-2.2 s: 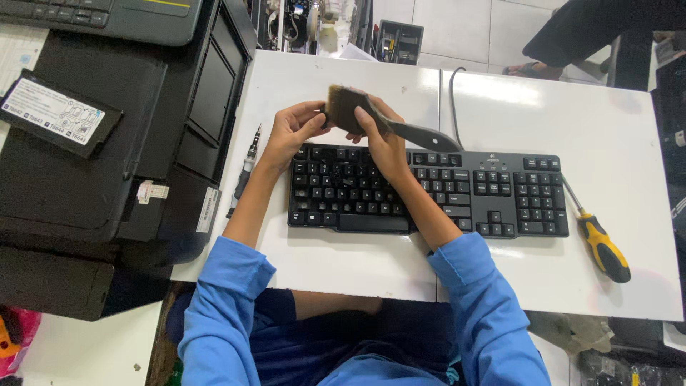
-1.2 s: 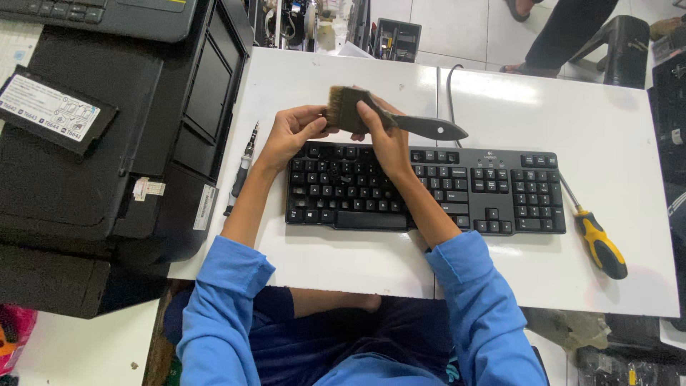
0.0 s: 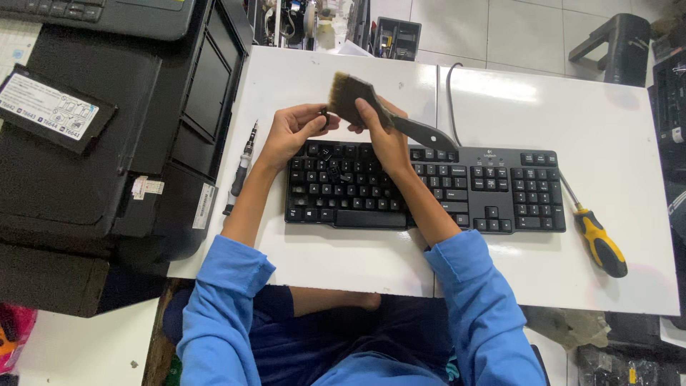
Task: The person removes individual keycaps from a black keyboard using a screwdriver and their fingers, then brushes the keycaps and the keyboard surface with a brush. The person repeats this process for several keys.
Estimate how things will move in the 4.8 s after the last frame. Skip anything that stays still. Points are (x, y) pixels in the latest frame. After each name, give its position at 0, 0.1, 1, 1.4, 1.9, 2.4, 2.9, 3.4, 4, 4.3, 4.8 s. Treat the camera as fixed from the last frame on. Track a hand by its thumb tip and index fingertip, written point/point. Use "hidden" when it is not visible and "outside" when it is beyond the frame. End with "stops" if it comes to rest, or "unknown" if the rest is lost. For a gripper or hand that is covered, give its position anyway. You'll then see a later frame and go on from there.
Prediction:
flat paintbrush with dark handle: (388, 118) (381, 122) (374, 125) (378, 124) (381, 122) (377, 126) (381, 124) (428, 100) (412, 109) (378, 134) (370, 131)
wide black keycap: (324, 116) (319, 110) (307, 97) (313, 103) (317, 106) (310, 98) (317, 107) (303, 102) (312, 108) (323, 122) (321, 139)
left hand: (328, 118)/(332, 107) (321, 114)/(324, 103) (309, 100)/(316, 91) (318, 107)/(322, 96) (320, 110)/(322, 97) (313, 105)/(318, 93) (320, 113)/(323, 100) (312, 106)/(315, 92) (309, 109)/(311, 96) (322, 124)/(321, 118) (319, 138)/(320, 125)
right hand: (358, 99)/(350, 111) (347, 107)/(343, 118) (341, 119)/(337, 126) (346, 114)/(343, 114) (348, 110)/(342, 114) (343, 116)/(337, 115) (338, 113)/(337, 120) (401, 91)/(405, 72) (433, 111)/(442, 105) (396, 126)/(400, 118) (319, 146)/(324, 136)

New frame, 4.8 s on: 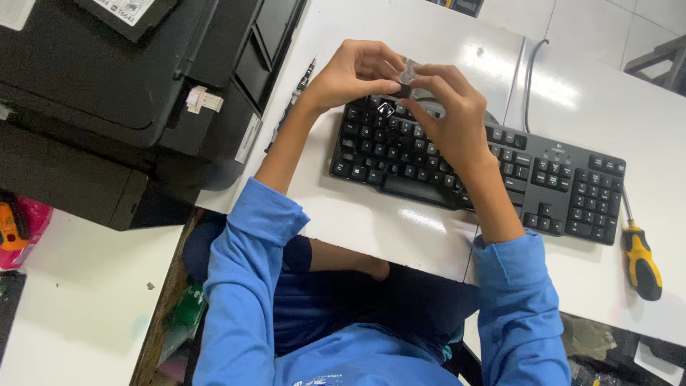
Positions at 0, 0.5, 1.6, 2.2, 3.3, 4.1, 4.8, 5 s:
wide black keycap: (403, 90) (346, 153) stops
left hand: (400, 88)/(403, 73) (367, 30)/(377, 38) (371, 41)/(377, 47) (376, 45)/(377, 49) (396, 53)/(394, 62) (391, 53)/(389, 66) (388, 55)/(384, 69) (388, 57)/(384, 69)
right hand: (399, 97)/(410, 86) (347, 163)/(346, 150) (351, 156)/(351, 158) (352, 159)/(349, 156) (359, 152)/(364, 160) (351, 152)/(355, 156) (346, 152)/(352, 159) (349, 154)/(343, 146)

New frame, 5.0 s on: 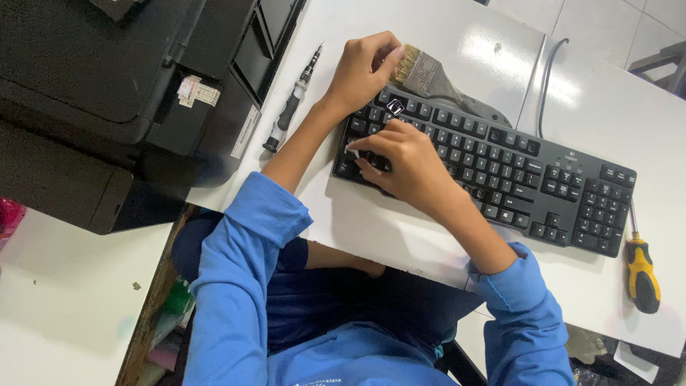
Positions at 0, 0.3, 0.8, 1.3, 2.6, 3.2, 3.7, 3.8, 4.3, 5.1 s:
flat paintbrush with dark handle: (451, 93) (451, 93) (451, 93) (451, 93) (462, 95) (505, 49) (533, 65) (520, 74) (535, 82) (524, 97)
small black keycap: (396, 106) (396, 106) (396, 106) (396, 106) (410, 70) (411, 43) (409, 39) (409, 38) (416, 46) (427, 66)
left hand: (403, 50)/(397, 64) (402, 51)/(397, 64) (402, 51)/(395, 63) (402, 49)/(394, 63) (420, 81)/(422, 69) (416, 45)/(413, 37) (419, 44)/(417, 27) (418, 47)/(417, 30) (424, 47)/(433, 28) (437, 77)/(442, 56)
right hand: (356, 157)/(350, 148) (357, 155)/(353, 139) (353, 155)/(357, 160) (345, 163)/(355, 158) (480, 99)/(476, 93) (514, 73)/(537, 61) (520, 85)/(531, 66) (512, 93)/(531, 64) (519, 70)/(523, 62) (501, 97)/(507, 67)

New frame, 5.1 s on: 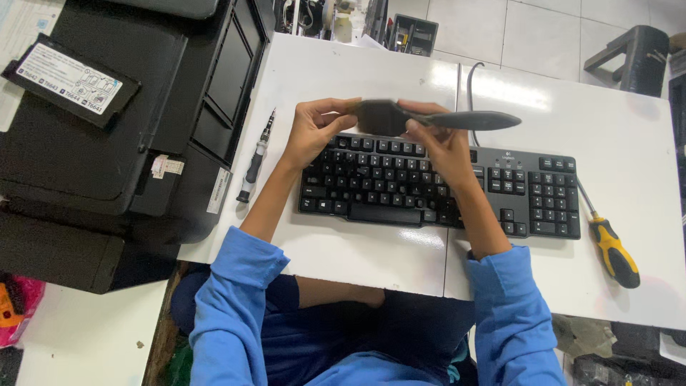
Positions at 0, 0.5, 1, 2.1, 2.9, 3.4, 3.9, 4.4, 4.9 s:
flat paintbrush with dark handle: (429, 119) (459, 103) (415, 118) (402, 123) stops
small black keycap: (355, 110) (363, 115) (355, 116) (340, 166) (323, 182) stops
left hand: (359, 118)/(359, 102) (369, 127)/(362, 115) (342, 101)/(360, 108) (338, 99)/(348, 105) (318, 89)/(327, 98) (322, 91)/(328, 100) (324, 98)/(328, 108) stops
right hand: (405, 123)/(402, 101) (441, 97)/(449, 73) (427, 119)/(411, 111) (343, 168)/(343, 174) (324, 197)/(323, 196) (324, 198)/(325, 194) (323, 195)/(323, 193) (324, 192)/(323, 192) (319, 203)/(324, 195)

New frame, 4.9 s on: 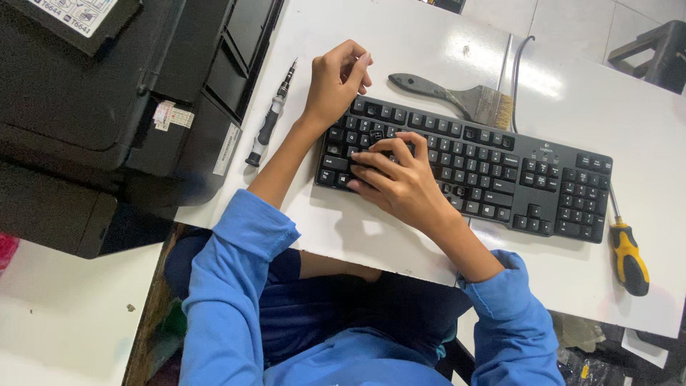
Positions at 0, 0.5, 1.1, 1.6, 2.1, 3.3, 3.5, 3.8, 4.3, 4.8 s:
flat paintbrush with dark handle: (452, 98) (452, 98) (452, 98) (477, 92) (529, 126) (482, 150) (489, 155) (506, 140) (480, 88) (460, 106)
small black keycap: (376, 135) (376, 135) (376, 135) (368, 57) (394, 73) (425, 94) (425, 98) (441, 110) (441, 109) (441, 115)
left hand: (368, 56)/(368, 68) (370, 60)/(370, 72) (380, 149)/(393, 118) (384, 69)/(383, 44) (399, 68)/(406, 65) (433, 99)/(437, 88) (434, 105)/(437, 98) (453, 124)/(456, 103) (449, 125)/(463, 85) (443, 128)/(457, 102)
right hand: (347, 179)/(354, 170) (344, 188)/(353, 169) (468, 91)/(460, 80) (493, 99)/(489, 95) (464, 106)/(498, 111) (453, 125)/(458, 136) (470, 123)/(468, 142) (497, 101)/(514, 115) (494, 103)/(502, 88) (483, 105)/(485, 85)

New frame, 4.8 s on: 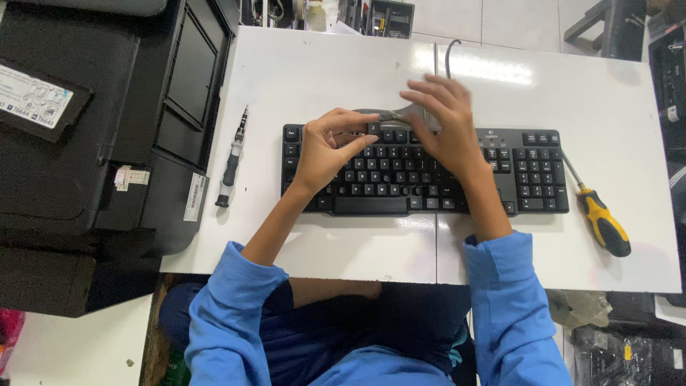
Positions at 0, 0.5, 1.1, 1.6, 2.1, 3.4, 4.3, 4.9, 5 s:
flat paintbrush with dark handle: (407, 115) (407, 115) (407, 115) (407, 115) (407, 115) (449, 62) (418, 152) (425, 146) (437, 139)
small black keycap: (374, 128) (372, 134) (325, 187) (322, 186) (325, 188) hidden hidden hidden hidden
small black keycap: hidden hidden hidden hidden hidden (316, 117) (352, 132) (348, 127) (341, 125)
left hand: (372, 139)/(376, 115) (371, 144)/(374, 121) (333, 131)/(330, 129) (332, 129)/(328, 126) (335, 130)/(331, 127) (305, 111)/(324, 109) (353, 135)/(356, 116) (347, 133)/(351, 120) (344, 131)/(347, 117)
right hand: (405, 112)/(399, 94) (377, 140)/(374, 140) (327, 193)/(330, 192) (319, 201)/(327, 192) (310, 213)/(332, 203) (464, 81)/(465, 78) (389, 139)/(392, 114) (405, 124)/(403, 111) (408, 121)/(406, 111)

